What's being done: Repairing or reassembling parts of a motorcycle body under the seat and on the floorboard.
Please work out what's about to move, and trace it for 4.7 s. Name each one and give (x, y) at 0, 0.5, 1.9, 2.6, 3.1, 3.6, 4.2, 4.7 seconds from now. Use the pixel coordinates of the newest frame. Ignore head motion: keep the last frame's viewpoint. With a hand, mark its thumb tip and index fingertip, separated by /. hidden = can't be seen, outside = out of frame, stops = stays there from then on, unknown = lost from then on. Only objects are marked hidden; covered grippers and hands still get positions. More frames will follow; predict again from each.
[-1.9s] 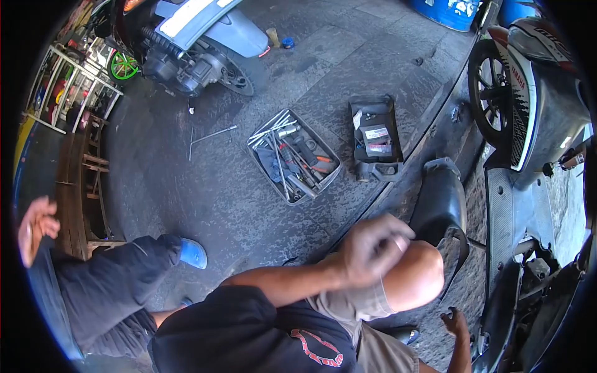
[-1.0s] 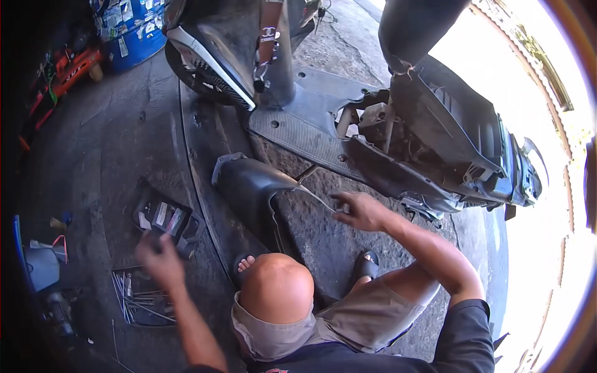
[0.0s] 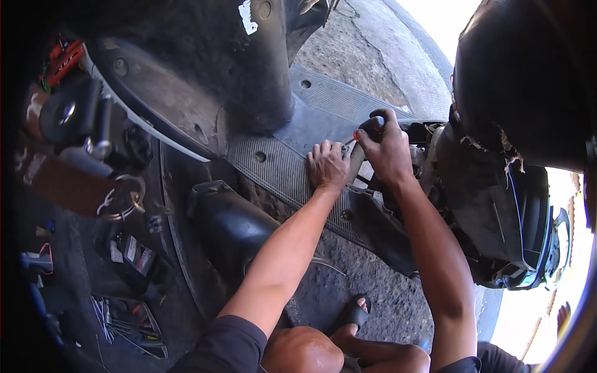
red and black handled screwdriver: (362, 132) (359, 133) (344, 131) hidden hidden (454, 309) (500, 316) (501, 314)
left hand: (347, 154)/(340, 148) (347, 152)/(339, 148) (347, 153)/(337, 149) (339, 151)/(329, 146) (335, 150)/(327, 142) (329, 135)/(320, 133) (326, 140)/(320, 133) (321, 131)/(311, 131)
right hand: (360, 131)/(376, 116) (356, 133)/(370, 118) (342, 128)/(351, 119) (339, 130)/(341, 110) (323, 134)/(320, 124) (452, 330)/(469, 313) (491, 334)/(499, 331) (493, 332)/(500, 329)

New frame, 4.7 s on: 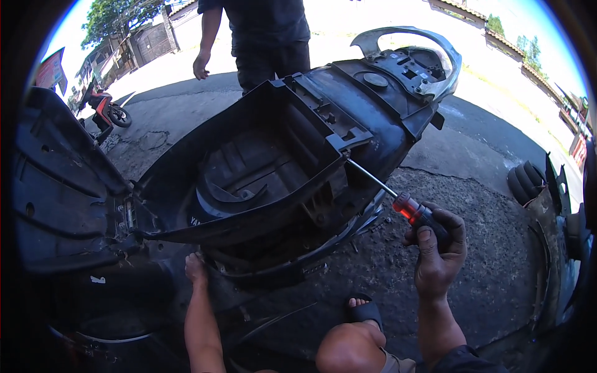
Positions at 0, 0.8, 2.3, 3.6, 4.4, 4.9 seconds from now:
red and black handled screwdriver: (406, 207) (395, 200) (439, 188) (403, 200) (465, 218) (310, 60)
left hand: (198, 254)/(196, 259) (191, 278)/(198, 282) (378, 128)/(392, 131) (350, 141)/(362, 144) (296, 211)/(317, 215) (233, 293)/(232, 292)
right hand: (423, 229)/(434, 211) (405, 214)/(411, 183) (450, 189)/(438, 179) (415, 219)/(424, 197) (483, 242)/(486, 211) outside/(242, 2)

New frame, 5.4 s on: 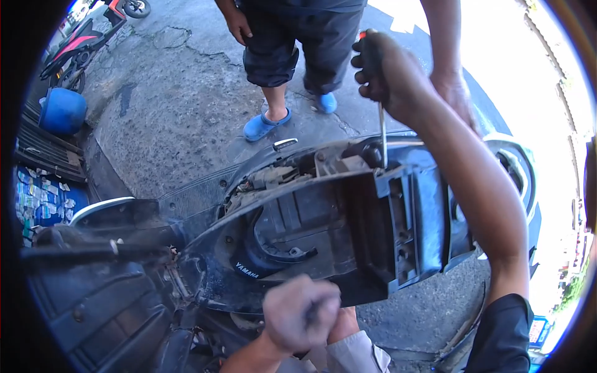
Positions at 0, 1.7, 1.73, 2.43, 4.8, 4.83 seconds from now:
red and black handled screwdriver: (378, 89) (381, 112) (379, 113) (382, 103) hidden hidden
left hand: (334, 292)/(334, 286) (394, 161)/(380, 174) (395, 161)/(380, 173) (399, 175)/(387, 173) (369, 182)/(357, 185) (369, 180)/(356, 186)
right hand: (368, 34)/(354, 52) (354, 48)/(354, 78) (349, 53)/(360, 78) (380, 70)/(373, 72) (469, 207)/(455, 186) (468, 210)/(454, 190)

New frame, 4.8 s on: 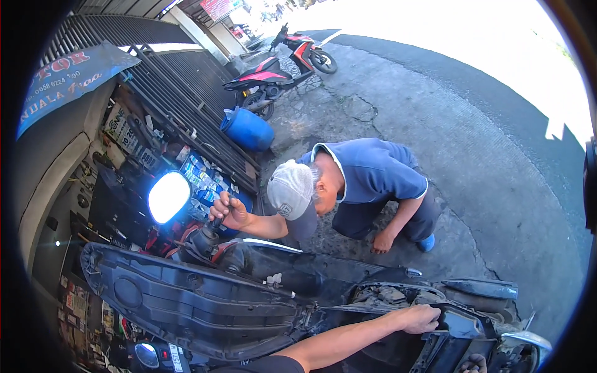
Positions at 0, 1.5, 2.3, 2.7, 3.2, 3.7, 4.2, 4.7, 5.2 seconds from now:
red and black handled screwdriver: hidden outside outside outside outside outside (372, 372) outside outside
left hand: (436, 322)/(429, 321) (434, 298)/(429, 311) (304, 359)/(303, 364) (309, 349)/(305, 342) (320, 345)/(318, 334) (329, 326)/(333, 324) (390, 284)/(390, 283) stops
right hand: (466, 371)/(472, 355) outside outside outside outside/(340, 372) outside/(356, 369) (374, 363)/(377, 360) (376, 370)/(384, 361) (388, 372)/(396, 363)

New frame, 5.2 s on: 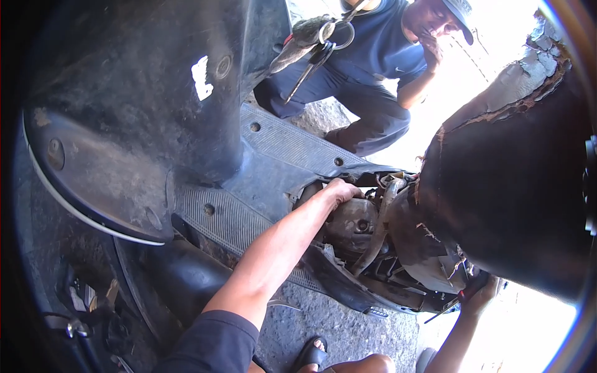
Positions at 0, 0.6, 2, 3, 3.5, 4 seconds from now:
red and black handled screwdriver: (463, 295) (478, 309) (300, 351) outside outside (398, 362)
black curved plastic body panel: (185, 280) (185, 280) (193, 279) (205, 283) (239, 245) (243, 261)
left hand: (363, 194)/(352, 195) (208, 269)/(221, 281) (203, 293)/(199, 280) (146, 275)/(147, 284) (188, 230)/(187, 229) (239, 211)/(227, 212)
right hand: (493, 269)/(486, 259) (498, 273)/(488, 264) (329, 317)/(319, 325) (448, 354)/(431, 367) (459, 370)/outside (418, 330)/(389, 325)

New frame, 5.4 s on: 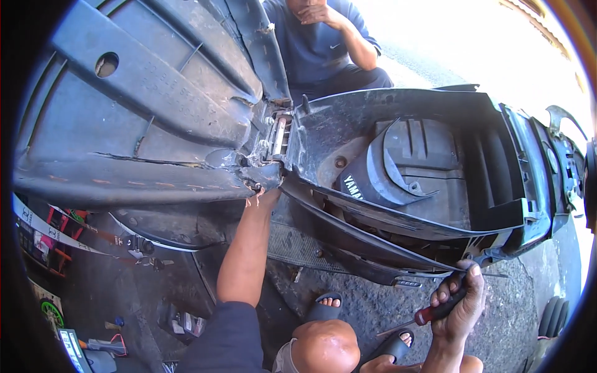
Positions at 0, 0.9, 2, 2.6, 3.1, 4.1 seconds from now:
red and black handled screwdriver: (424, 316) (459, 307) (459, 301) (467, 298) (462, 312) (454, 349)
black curved plastic body panel: (331, 233) (362, 231) (360, 213) (355, 214) (336, 199) (330, 190)
left hand: (284, 157)/(276, 139) (267, 191)/(274, 174) (311, 228)/(294, 200) (299, 209)/(295, 191) (306, 156)/(313, 154) (289, 182)/(300, 173)
right hand: (479, 265)/(463, 265) (485, 250)/(468, 251) (485, 237)/(475, 247) (494, 236)/(483, 243) (471, 265)/(465, 265) (453, 316)/(448, 318)

